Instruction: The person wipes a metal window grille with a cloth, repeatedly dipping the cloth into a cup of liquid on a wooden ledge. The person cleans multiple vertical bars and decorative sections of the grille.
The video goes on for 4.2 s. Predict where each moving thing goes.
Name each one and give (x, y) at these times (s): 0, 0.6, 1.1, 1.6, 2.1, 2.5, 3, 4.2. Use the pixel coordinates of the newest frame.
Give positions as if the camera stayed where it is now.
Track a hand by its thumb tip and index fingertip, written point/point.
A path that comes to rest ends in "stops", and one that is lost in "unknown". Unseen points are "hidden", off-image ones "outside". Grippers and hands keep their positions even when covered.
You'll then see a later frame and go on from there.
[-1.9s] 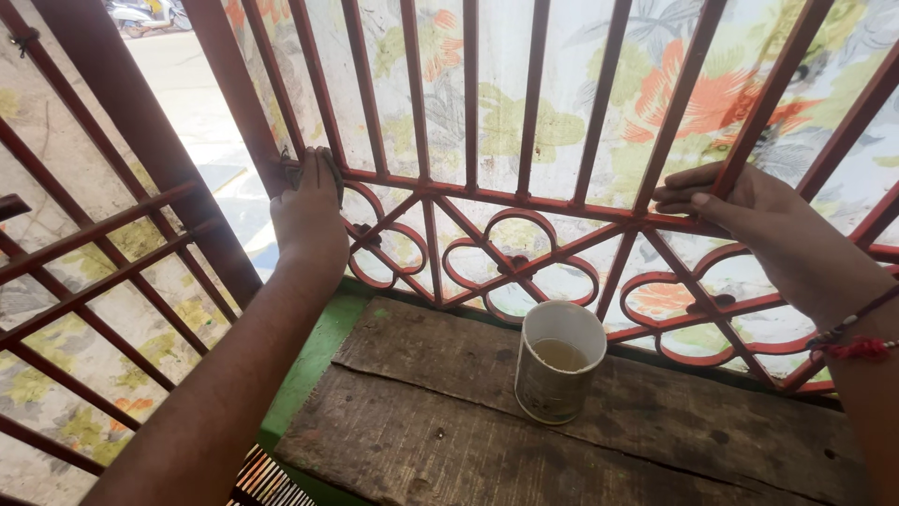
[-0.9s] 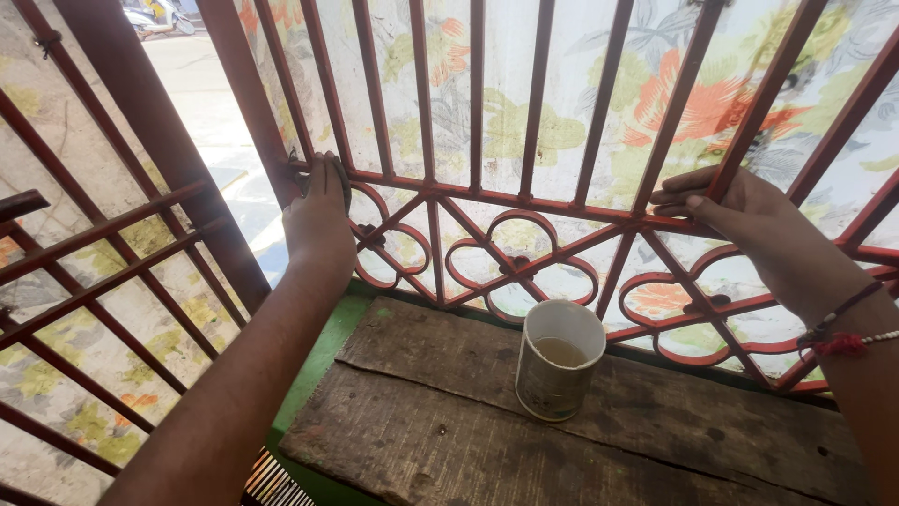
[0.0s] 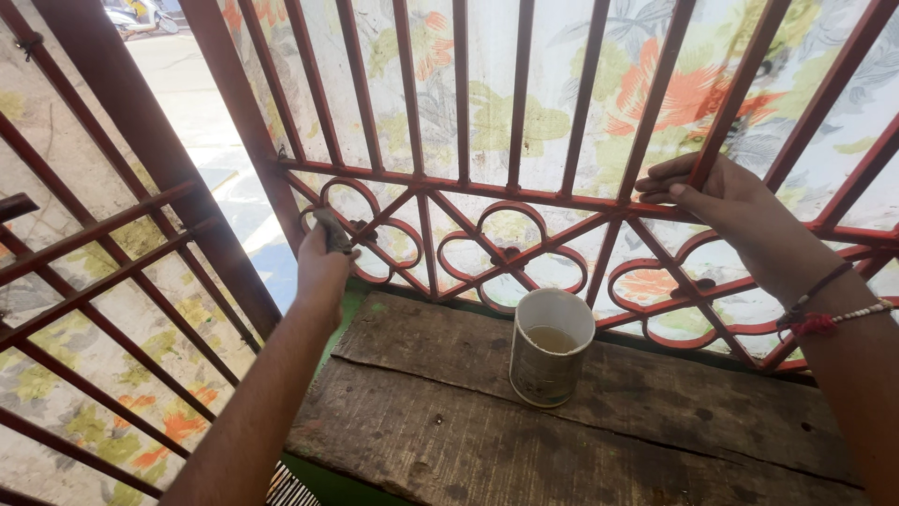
grey-brown cloth: (333, 233) (399, 301) (457, 325) (482, 362) (541, 413) (609, 461) (643, 441) (725, 460)
white printed cup: (549, 347) (549, 347) (549, 347) (549, 347) (549, 347) (549, 347) (549, 347) (593, 358)
left hand: (341, 244)/(341, 212) (401, 325)/(391, 279) (453, 350)/(447, 306) (477, 388)/(471, 335) (528, 450)/(515, 359) outside/(587, 395) outside/(605, 446) (550, 400)/(553, 342)
right hand: (666, 187)/(655, 175) (682, 194)/(668, 172) (701, 205)/(702, 150) (709, 233)/(729, 168) (653, 422)/(610, 406) (633, 450)/(592, 456) (678, 445)/(635, 430) (743, 474)/(713, 455)

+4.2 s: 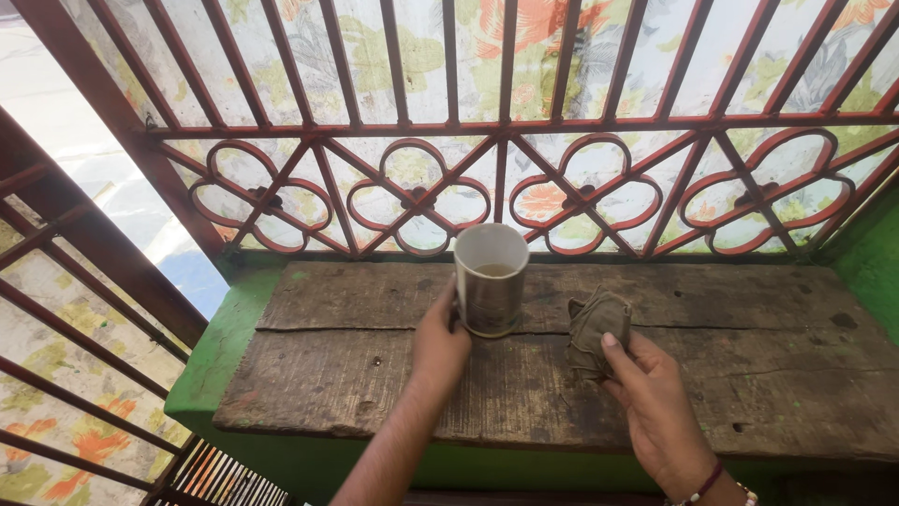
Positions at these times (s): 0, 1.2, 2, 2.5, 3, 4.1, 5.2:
grey-brown cloth: (597, 333) (538, 269) (537, 278) (536, 284) (550, 269) (553, 277) (555, 261)
white printed cup: (490, 280) (551, 315) stops
left hand: (459, 325)/(454, 275) (467, 325)/(477, 303) (464, 322)/(473, 299) (465, 318)/(473, 297) (464, 319)/(473, 297) (464, 320)/(473, 289) (570, 295)/(524, 231)
right hand: (609, 339)/(590, 333) (555, 272)/(543, 260) (552, 308)/(539, 306) (555, 280)/(526, 275) (570, 262)/(541, 243) (582, 285)/(534, 256) (575, 257)/(558, 227)

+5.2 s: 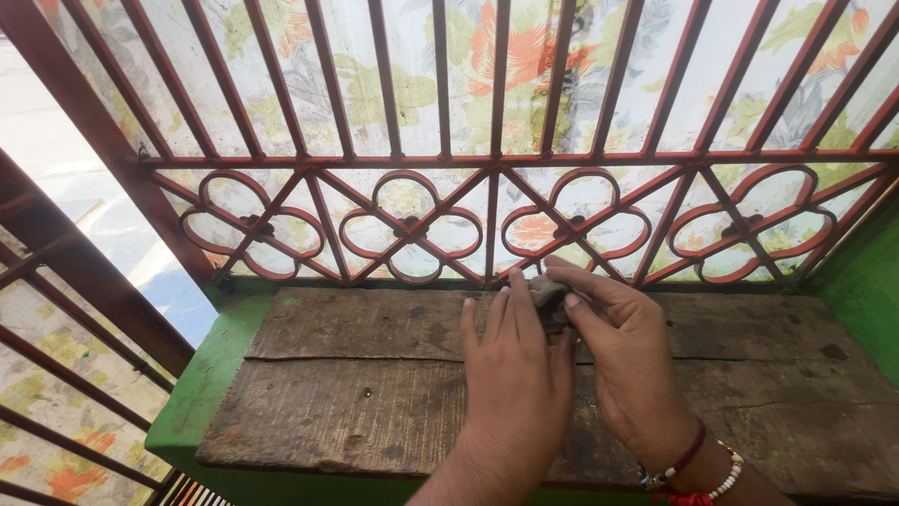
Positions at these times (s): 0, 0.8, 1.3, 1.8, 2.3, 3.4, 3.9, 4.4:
left hand: (564, 338)/(516, 272) (530, 310)/(525, 259) (548, 314)/(547, 278) (551, 323)/(550, 292) (551, 325)/(547, 285) (557, 335)/(548, 285) (559, 333)/(550, 284) (557, 326)/(549, 283)
right hand: (568, 299)/(551, 267) (556, 259)/(520, 261) (546, 260)/(521, 255) (534, 263)/(518, 253) stops

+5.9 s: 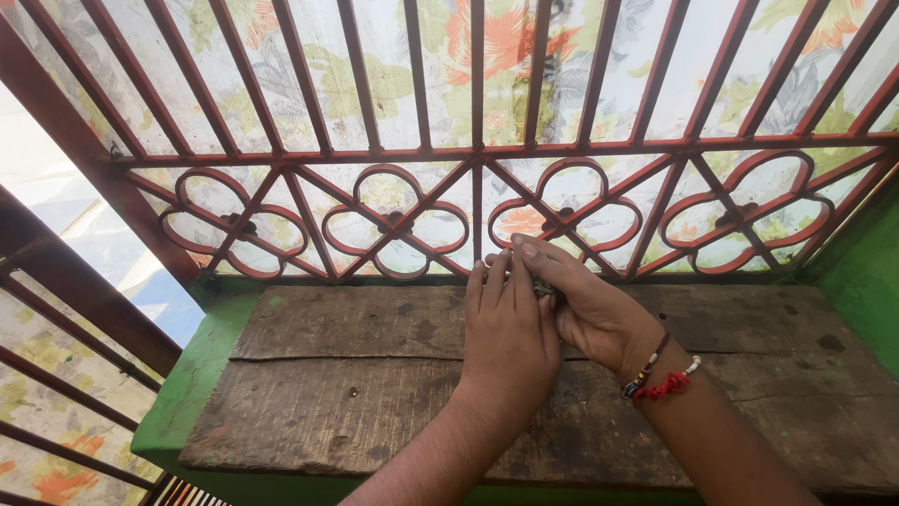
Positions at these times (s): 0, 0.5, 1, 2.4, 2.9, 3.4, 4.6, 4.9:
grey-brown cloth: (542, 288) hidden hidden (658, 344) (648, 386) (643, 392) (665, 383) (657, 384)
white printed cup: (550, 344) (550, 344) (550, 344) (550, 344) (550, 344) (550, 344) (466, 335) (439, 339)
left hand: (544, 303)/(517, 252) (545, 302)/(522, 251) (544, 302)/(520, 253) (568, 346)/(540, 291) (660, 420)/(618, 345) (623, 416)/(635, 362) (536, 362)/(498, 309) (511, 353)/(493, 314)
right hand: (531, 247)/(507, 245) (526, 248)/(526, 238) (523, 252)/(523, 225) (691, 292)/(623, 301) (671, 349)/(615, 357) (654, 386)/(619, 379) (700, 369)/(656, 365) (690, 372)/(648, 366)

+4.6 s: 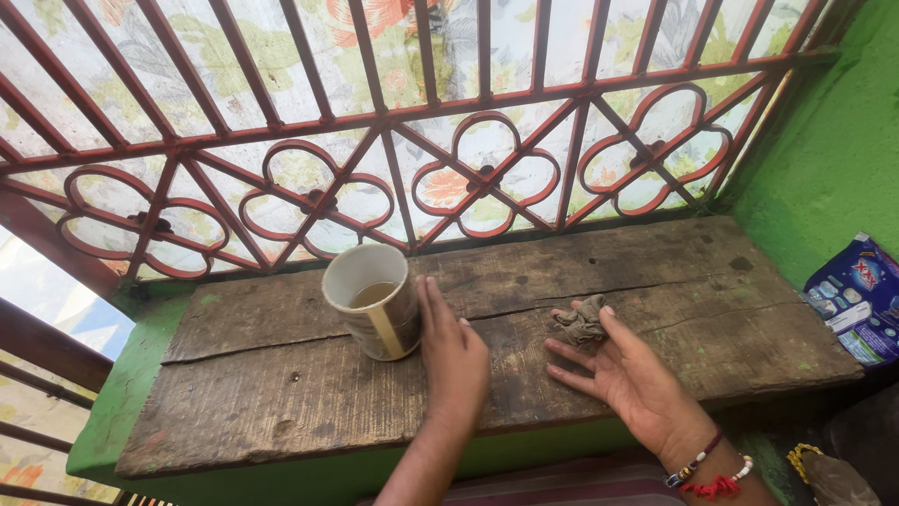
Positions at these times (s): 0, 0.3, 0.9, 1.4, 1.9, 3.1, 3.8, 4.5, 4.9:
grey-brown cloth: (580, 323) (573, 325) (556, 332) (546, 337) (543, 348) (526, 322) (540, 350) (550, 326) (533, 313)
white printed cup: (375, 302) (346, 308) stops
left hand: (462, 323)/(420, 275) (437, 317)/(416, 282) (559, 354)/(541, 308) (556, 358)/(547, 308) (523, 321)/(522, 298) (520, 324)/(518, 350) (514, 341)/(495, 279) (525, 330)/(532, 328) (509, 324)/(539, 339)
right hand: (608, 305)/(572, 308) (599, 309)/(565, 310) (577, 333)/(550, 337) (561, 340)/(553, 314) (570, 340)/(539, 340) (543, 332)/(543, 309) (553, 353)/(530, 339) (577, 306)/(567, 272) (555, 340)/(528, 336)

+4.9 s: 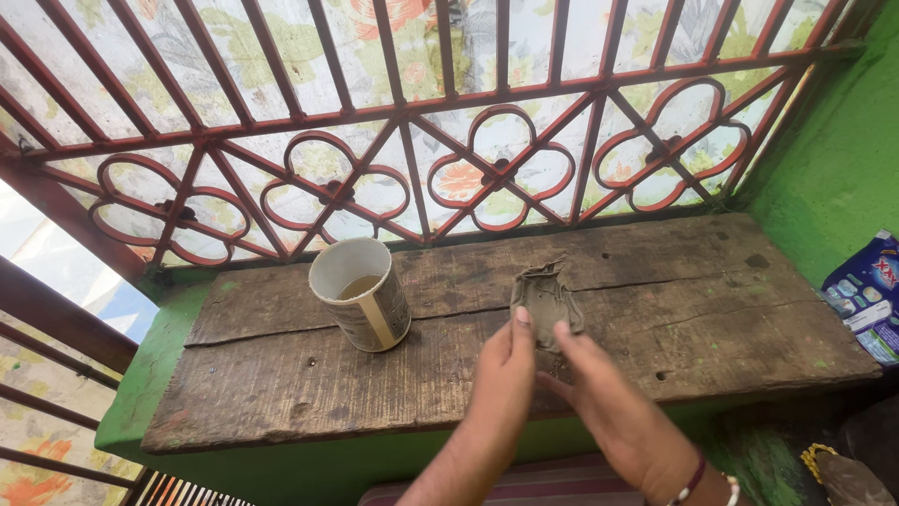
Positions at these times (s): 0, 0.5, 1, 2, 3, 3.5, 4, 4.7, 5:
grey-brown cloth: (545, 304) (559, 319) (562, 339) (562, 310) (584, 331) (576, 326) (616, 316) (609, 321) (682, 260)
left hand: (521, 313)/(550, 329) (571, 339)/(567, 334) (545, 333)/(516, 290) (560, 325)/(577, 336) (581, 315)/(541, 303) (557, 300)/(576, 306) (595, 298)/(559, 316) (596, 315)/(566, 300) (545, 257)/(537, 205)
right hand: (567, 330)/(540, 326) (584, 321)/(553, 331) (569, 343)/(545, 334) (580, 361)/(575, 314) (617, 340)/(587, 307) (611, 333)/(600, 299) (649, 305)/(607, 299) (628, 316)/(606, 297) (702, 249)/(678, 230)

